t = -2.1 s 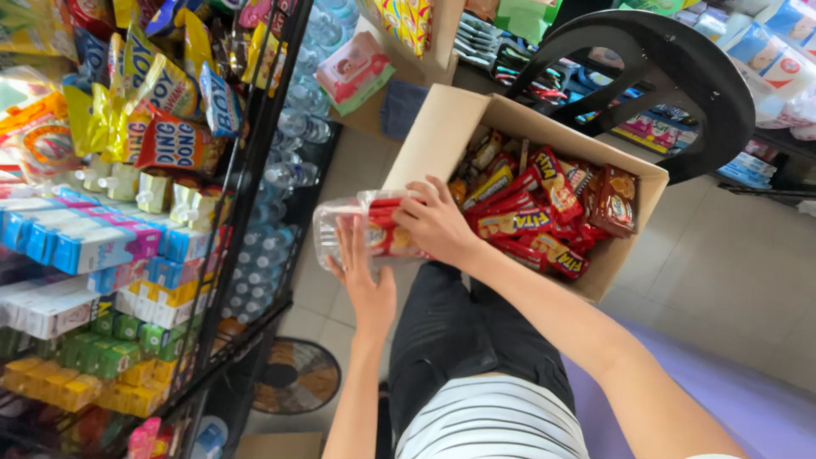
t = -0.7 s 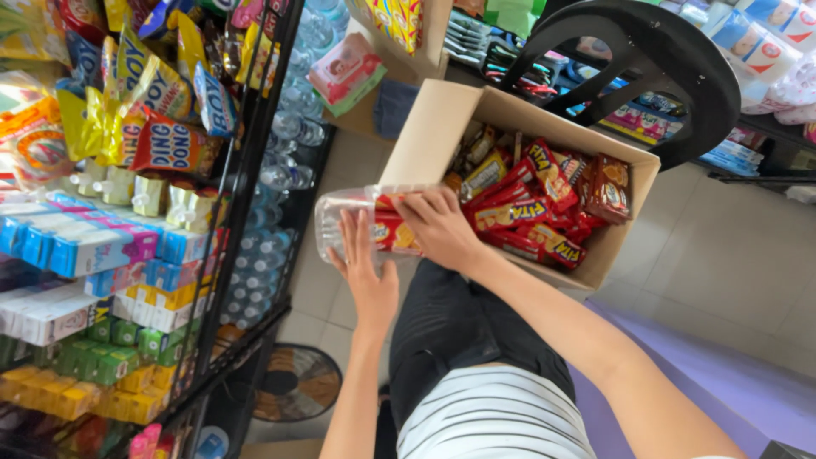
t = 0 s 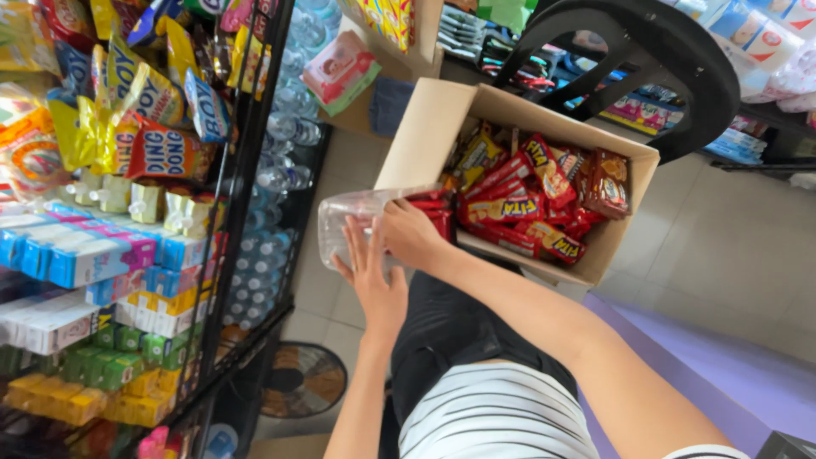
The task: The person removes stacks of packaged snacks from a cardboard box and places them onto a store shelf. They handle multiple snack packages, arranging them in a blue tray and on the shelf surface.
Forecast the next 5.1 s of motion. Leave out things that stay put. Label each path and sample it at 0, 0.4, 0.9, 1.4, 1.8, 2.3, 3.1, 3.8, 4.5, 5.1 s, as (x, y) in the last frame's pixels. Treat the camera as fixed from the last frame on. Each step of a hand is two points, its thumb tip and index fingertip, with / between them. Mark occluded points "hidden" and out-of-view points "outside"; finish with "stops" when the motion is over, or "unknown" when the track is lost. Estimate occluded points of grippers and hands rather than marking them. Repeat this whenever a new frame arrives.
clear plastic tub: (362, 227) (364, 229) (368, 224) (376, 223) (379, 228) (378, 222) (364, 234) (363, 229) (366, 221) (371, 214)
stack of red cracker packs: (418, 214) (409, 222) (411, 221) (428, 216) (431, 216) (432, 201) (416, 205) (415, 208) (418, 203) (424, 203)
red Malkist cracker pack: hidden hidden hidden hidden hidden hidden (442, 238) (461, 204) (420, 224) (418, 226)
left hand: (395, 269)/(376, 221) (396, 270)/(380, 220) (397, 268)/(376, 220) (406, 267)/(382, 220) (416, 270)/(386, 229) (422, 260)/(391, 219) (410, 265)/(380, 222) (404, 267)/(375, 219) (406, 262)/(377, 214) (409, 259)/(382, 209)
right hand: (383, 240)/(364, 219) (397, 254)/(391, 213) (418, 244)/(410, 202) (502, 156)/(497, 142) (528, 164)/(524, 151) (514, 157)/(511, 126) (465, 228)/(467, 223) (480, 192)/(476, 183) (449, 232)/(436, 211) (464, 189)/(481, 160)

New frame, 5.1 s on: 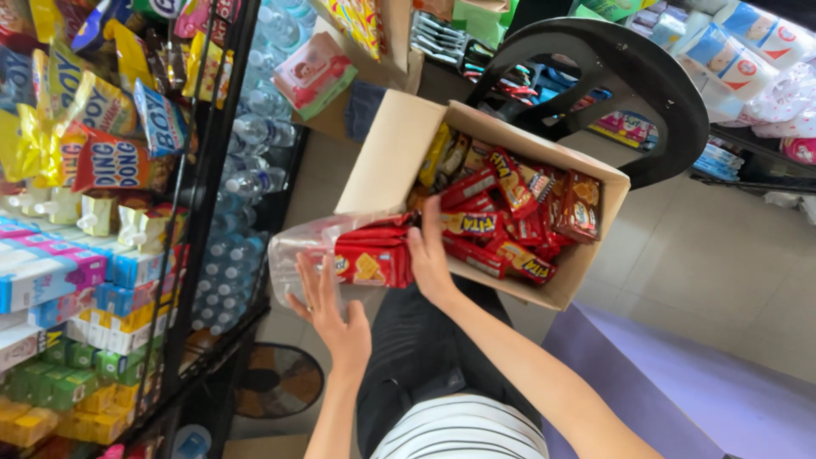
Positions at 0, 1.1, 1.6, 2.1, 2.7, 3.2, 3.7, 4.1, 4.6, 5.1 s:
clear plastic tub: (316, 258) (342, 266) (338, 263) (332, 260) (307, 258) (297, 253) stops
stack of red cracker packs: (374, 244) (393, 260) (390, 257) (398, 243) (381, 240) (375, 239) (378, 237) (380, 241) (376, 247) (357, 243)
red Malkist cracker pack: (366, 266) (382, 279) (380, 273) hidden hidden hidden hidden hidden hidden (342, 264)
left hand: (353, 303)/(327, 255) (366, 315)/(344, 276) (363, 306)/(346, 257) (367, 303)/(350, 254) (343, 292)/(316, 247) (339, 288)/(311, 241) (334, 286)/(308, 240) stops
right hand: (417, 228)/(436, 199) (391, 237)/(390, 208) (391, 230)/(393, 207) (350, 267)/(337, 253) (312, 259)/(314, 247) (310, 246)/(317, 242) (323, 251)/(333, 245) (318, 251)/(333, 241) (327, 248)/(339, 221) (472, 249)/(473, 242)

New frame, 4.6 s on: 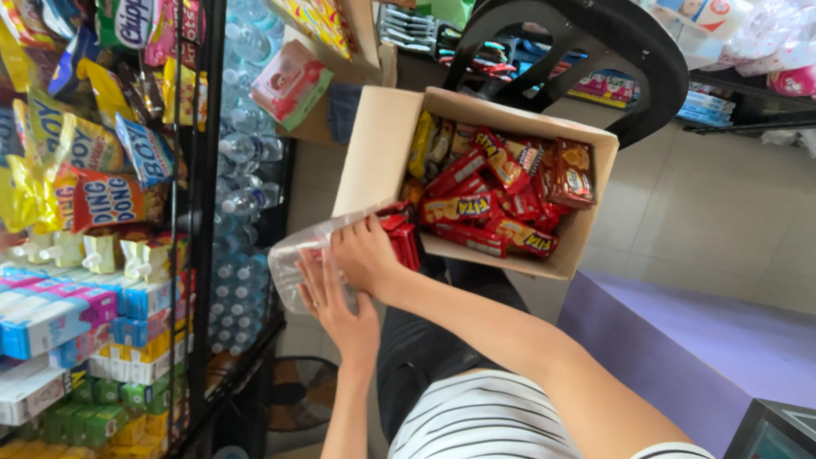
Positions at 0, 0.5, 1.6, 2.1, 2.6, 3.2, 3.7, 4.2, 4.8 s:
clear plastic tub: (315, 261) (312, 259) (315, 263) (309, 268) (308, 262) (307, 256) (310, 251) (315, 237) (325, 239)
stack of red cracker packs: (389, 240) (371, 238) (371, 236) (362, 239) (364, 234) (361, 227) (364, 224) (369, 218) (378, 220)
red Malkist cracker pack: hidden (360, 262) (363, 262) (356, 264) (356, 258) (353, 252) (353, 250) (355, 240) (362, 245)
red Fita cracker pack: (524, 238) (524, 238) (534, 225) (456, 207) (483, 163) (502, 135) (502, 135) (502, 135) hidden
red Fita cracker pack: (458, 208) (458, 208) (458, 208) (458, 208) (458, 208) (460, 168) (445, 144) stops
left hand: (357, 292)/(325, 250) (353, 291)/(320, 247) (357, 290)/(321, 248) (353, 292)/(316, 253) (353, 292)/(318, 249) (348, 286)/(312, 243) (347, 283)/(312, 238) (344, 273)/(311, 232) (345, 278)/(314, 231)
right hand: (340, 252)/(347, 223) (482, 227)/(481, 219) (548, 252)/(560, 251) (490, 240)/(484, 234) (465, 205)/(460, 197) (476, 195)/(492, 169) (494, 166)/(491, 164) (539, 180)/(586, 155) (497, 191)/(502, 185)

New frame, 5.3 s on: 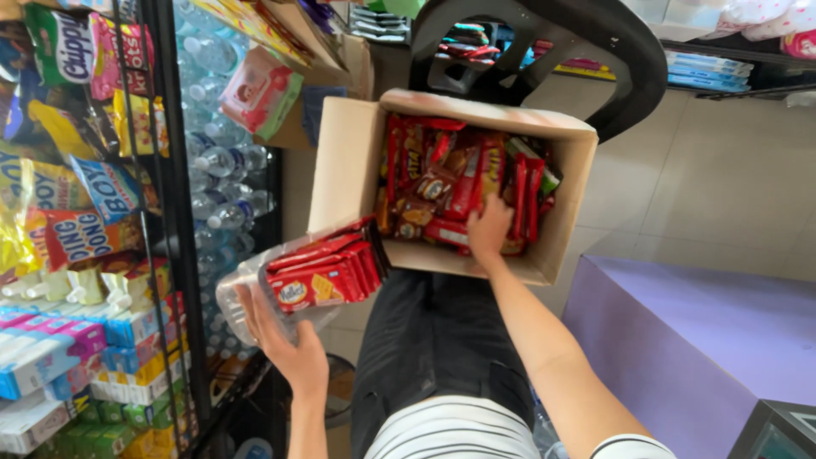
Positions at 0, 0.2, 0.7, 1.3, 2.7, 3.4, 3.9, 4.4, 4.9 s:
clear plastic tub: (265, 292) (266, 289) (260, 292) (255, 289) (228, 334) (230, 322) (228, 321) (245, 314) (235, 318)
stack of red cracker packs: (323, 259) (325, 257) (321, 259) (312, 258) (289, 297) (289, 291) (304, 281) (325, 278) (308, 281)
red Malkist cracker pack: (309, 288) (312, 286) (307, 290) (300, 286) (279, 325) (286, 313) hidden hidden hidden
left hand: (298, 323)/(253, 284) (298, 322)/(252, 283) (293, 326)/(247, 289) (290, 322)/(245, 284) (287, 338)/(234, 306) (285, 332)/(228, 301) (283, 338)/(238, 298) stops
right hand: (476, 211)/(485, 199) (441, 209)/(449, 200) (467, 208)/(476, 185) (536, 207)/(543, 192) (305, 281)/(291, 273) (306, 274)/(307, 265) (255, 309)/(232, 293) (267, 298)/(259, 279) (283, 319)/(250, 299)

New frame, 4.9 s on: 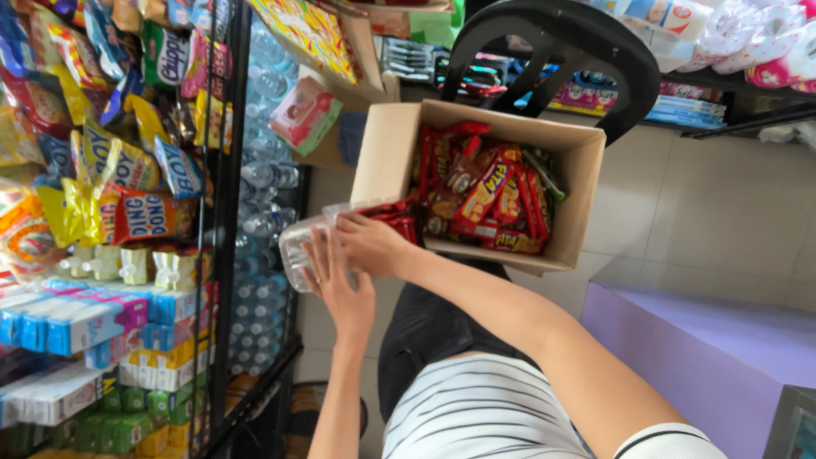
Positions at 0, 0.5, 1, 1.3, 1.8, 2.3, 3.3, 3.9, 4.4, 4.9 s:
clear plastic tub: (324, 247) (328, 245) (353, 243) (381, 268) (380, 280) (378, 281) (377, 283) (374, 283) (374, 285) (368, 286)
stack of red cracker packs: (381, 228) (366, 227) (399, 219) (423, 232) (423, 243) (416, 240) (417, 246) (409, 240) stops
red Malkist cracker pack: hidden (360, 251) (389, 243) (420, 258) (421, 268) hidden hidden hidden hidden hidden
brown Malkist cracker pack: (460, 180) (460, 180) (460, 180) (460, 180) (472, 174) (421, 283) (414, 289) hidden hidden hidden
brown Malkist cracker pack: (439, 214) (439, 214) (439, 214) (439, 214) (439, 214) (439, 214) (461, 224) (441, 257) (407, 283) (401, 281)
left hand: (359, 272)/(330, 229) (358, 267)/(330, 228) (376, 273)/(355, 227) (417, 293)/(387, 250) (421, 298)/(384, 260) (421, 303)/(383, 267) (416, 307)/(379, 272) (413, 293)/(376, 269) (415, 288)/(379, 265) (407, 293)/(372, 270)
right hand: (351, 268)/(326, 246) (378, 250)/(361, 233) (568, 202)/(568, 183) (527, 179)/(523, 160) (495, 167)/(489, 160) (447, 270)/(442, 254) (460, 222)/(459, 212) (472, 240)/(466, 203) (439, 292)/(420, 260) (490, 171)/(489, 167)

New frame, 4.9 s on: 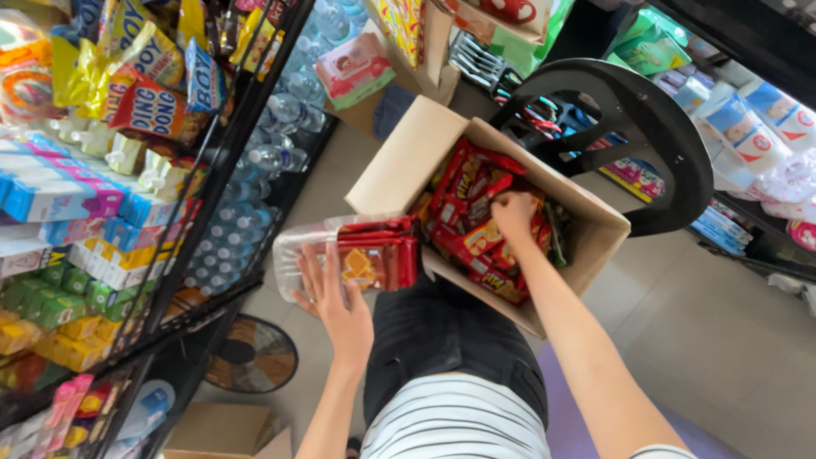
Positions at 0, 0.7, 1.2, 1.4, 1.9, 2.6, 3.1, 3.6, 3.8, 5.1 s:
clear plastic tub: (319, 258) (314, 257) (317, 251) (318, 254) (323, 255) (316, 253) (305, 251) (304, 245) (306, 249) (312, 242)
stack of red cracker packs: (379, 240) (372, 236) (371, 221) (377, 231) (383, 239) (379, 233) (363, 229) (361, 220) (366, 226) (375, 231)
brown Malkist cracker pack: hidden (503, 210) (402, 246) (359, 269) (358, 263) (349, 265) (336, 259) hidden hidden hidden
brown Malkist cracker pack: hidden hidden hidden hidden hidden hidden (521, 205) (367, 256) (339, 259) (336, 260)
left hand: (352, 282)/(330, 245) (348, 282)/(326, 243) (349, 270)/(328, 239) (354, 272)/(332, 241) (357, 276)/(332, 244) (348, 280)/(324, 249) (341, 271)/(315, 239) (332, 270)/(318, 235) (346, 267)/(318, 236) (344, 271)/(314, 236)
right hand: (495, 203)/(496, 198) (504, 204)/(517, 202) (454, 252)/(468, 251) (384, 287)/(391, 251) (417, 242)/(413, 227) (507, 206)/(510, 197) (534, 216)/(548, 211) (407, 268)/(415, 246) (364, 289)/(362, 254) (492, 259)/(492, 229)

